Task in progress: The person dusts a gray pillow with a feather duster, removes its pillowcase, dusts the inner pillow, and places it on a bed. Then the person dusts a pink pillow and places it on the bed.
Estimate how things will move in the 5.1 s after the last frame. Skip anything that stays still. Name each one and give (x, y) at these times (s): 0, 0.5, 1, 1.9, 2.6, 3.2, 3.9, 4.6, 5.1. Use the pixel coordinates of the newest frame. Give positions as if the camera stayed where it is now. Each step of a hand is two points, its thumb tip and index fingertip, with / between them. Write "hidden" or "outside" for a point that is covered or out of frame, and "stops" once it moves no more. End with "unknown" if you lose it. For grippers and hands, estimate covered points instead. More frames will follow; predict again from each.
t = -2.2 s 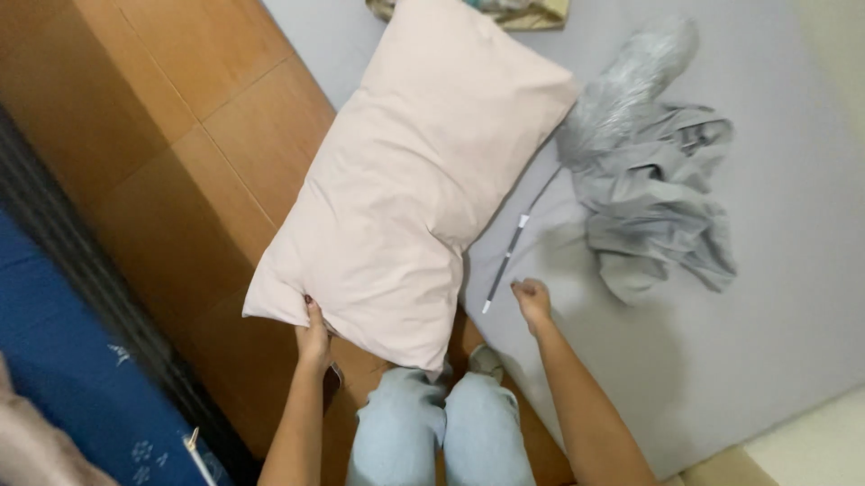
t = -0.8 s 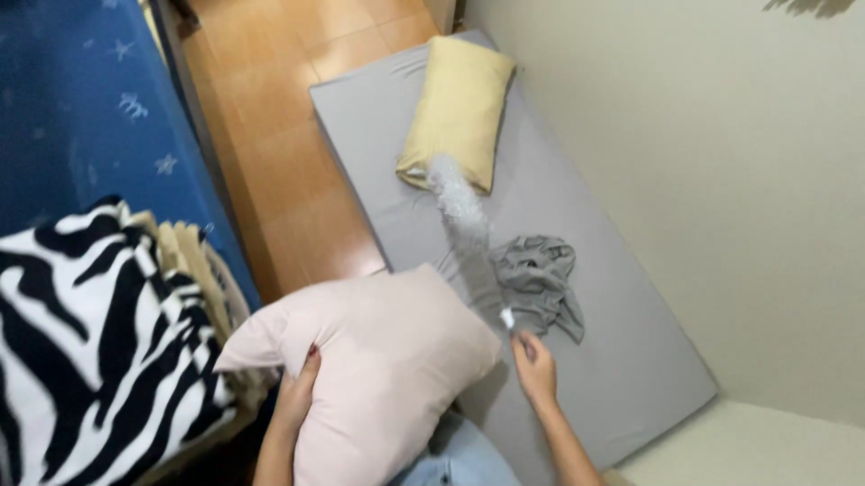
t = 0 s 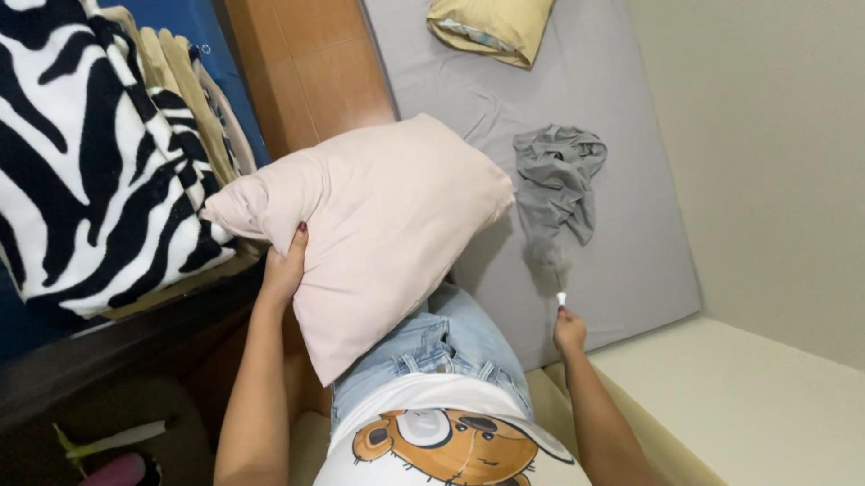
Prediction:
pale pink pillow: (372, 227) (372, 242) (375, 220) (366, 189) (368, 206) (345, 257) (334, 245) (333, 247) (350, 254)
gray feather duster: (547, 263) (380, 116) (542, 237) (519, 163) (584, 179) (401, 133) (410, 146) (437, 245) (374, 203)
left hand: (305, 227)/(308, 225) (320, 216)/(320, 212) (338, 200)/(341, 198) (334, 194)/(351, 205) (338, 209)/(347, 204) (282, 249)/(280, 241) (268, 238)/(261, 263) (253, 247)/(264, 245) (256, 244)/(262, 260)
right hand: (560, 306)/(555, 316) (518, 295)/(503, 281) (546, 299)/(540, 301) (542, 357)/(538, 336) (591, 330)/(587, 316) (453, 271)/(450, 262) (466, 244)/(464, 232) (541, 307)/(534, 299) (490, 283)/(485, 274)

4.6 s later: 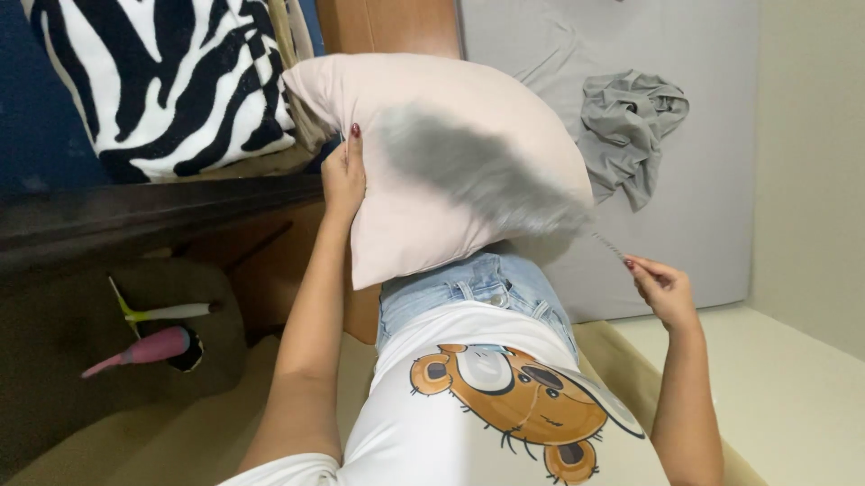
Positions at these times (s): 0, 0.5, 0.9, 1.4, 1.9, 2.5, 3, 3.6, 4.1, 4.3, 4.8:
pale pink pillow: (432, 162) (445, 174) (449, 176) (422, 182) (428, 207) (456, 206) (453, 206) (459, 224) (510, 266) (479, 233) (490, 223)
gray feather duster: (511, 186) (463, 125) (589, 162) (543, 197) (550, 215) (613, 170) (647, 111) (562, 118) (719, 195) (708, 190) (831, 116)
left hand: (357, 144)/(359, 147) (356, 143)/(354, 162) (358, 155)/(350, 172) (415, 116)/(401, 92) (475, 148)/(421, 135) (485, 129)/(445, 118) (515, 128)/(496, 143) (535, 194)/(516, 196) (576, 290)/(564, 281) (595, 344)/(579, 332) (569, 293)/(542, 268)
right hand: (628, 268)/(621, 258) (578, 234)/(572, 224) (577, 225)/(574, 237) (518, 243)/(519, 248) (511, 263)/(507, 282) (551, 276)/(546, 277) (610, 305)/(613, 283) (590, 294)/(599, 272) (629, 258)/(604, 253) (646, 219)/(610, 243) (694, 182)/(688, 163)

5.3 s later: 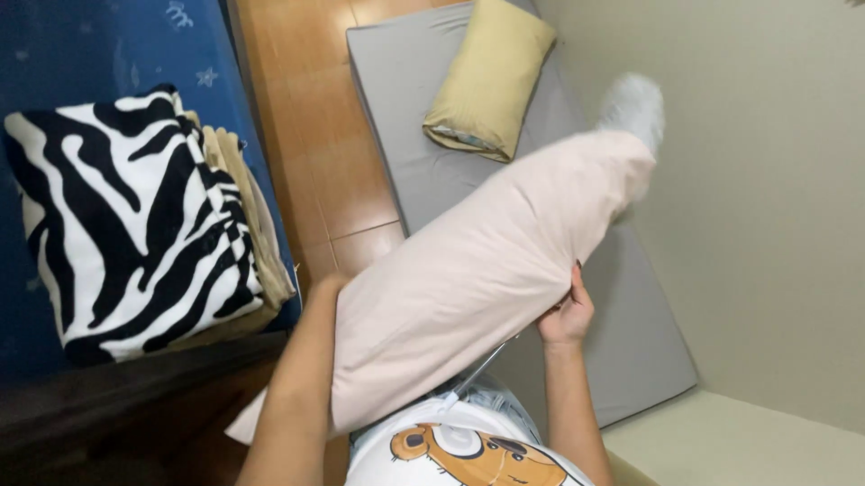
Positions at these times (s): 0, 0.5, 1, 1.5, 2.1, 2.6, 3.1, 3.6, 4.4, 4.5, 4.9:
pale pink pillow: (466, 277) (457, 285) (416, 173) (335, 105) (217, 62) (205, 139) (224, 139) (220, 126) (228, 134) (231, 130) (234, 141)
gray feather duster: (635, 121) (486, 349) (443, 276) (397, 216) (332, 27) (280, 5) (136, 24) (250, 72) (191, 59) (158, 144) (292, 13)
left hand: (353, 240)/(338, 237) (346, 272)/(338, 289) (262, 189)/(270, 202) (153, 108)/(179, 107) (79, 73)/(99, 74) (166, 213)/(167, 232) (220, 198)/(255, 217) (217, 192)/(228, 208) (228, 206)/(250, 221) (229, 212)/(250, 228) (236, 222)/(255, 241)
right hand: (577, 268)/(562, 247) (553, 270)/(544, 254) (504, 163)/(492, 147) (448, 86)/(428, 83) (349, 39)/(345, 45) (317, 29)/(316, 39) (274, 67)/(244, 54) (341, 94)/(334, 92) (311, 105)/(303, 103) (299, 134)/(295, 136) (334, 60)/(331, 58)

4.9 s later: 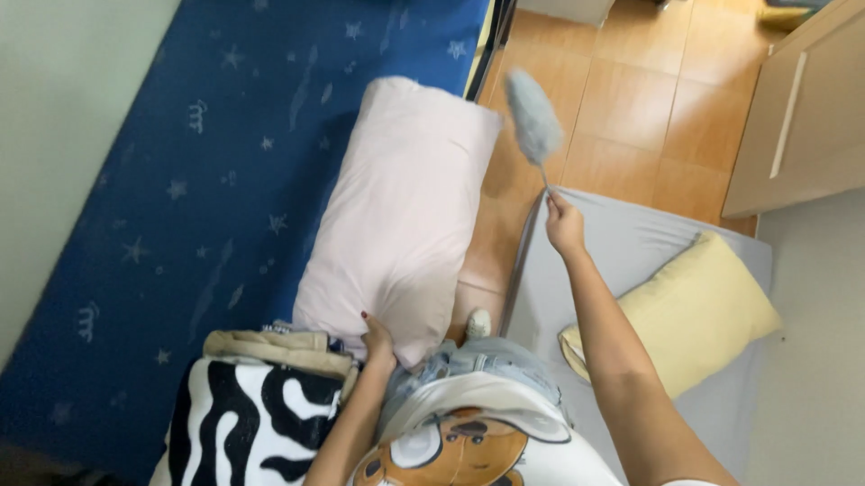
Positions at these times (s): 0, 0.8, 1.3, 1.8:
pale pink pillow: (401, 216) (402, 214) (404, 213) (381, 221)
gray feather duster: (535, 128) (375, 129) (579, 158) (477, 170)
left hand: (365, 314)/(372, 325) (369, 313)/(378, 324) (353, 311)/(375, 315) (313, 303)/(330, 300)
right hand: (551, 199)/(550, 193) (474, 219)/(466, 213) (575, 233)/(573, 224) (555, 257)/(549, 257)

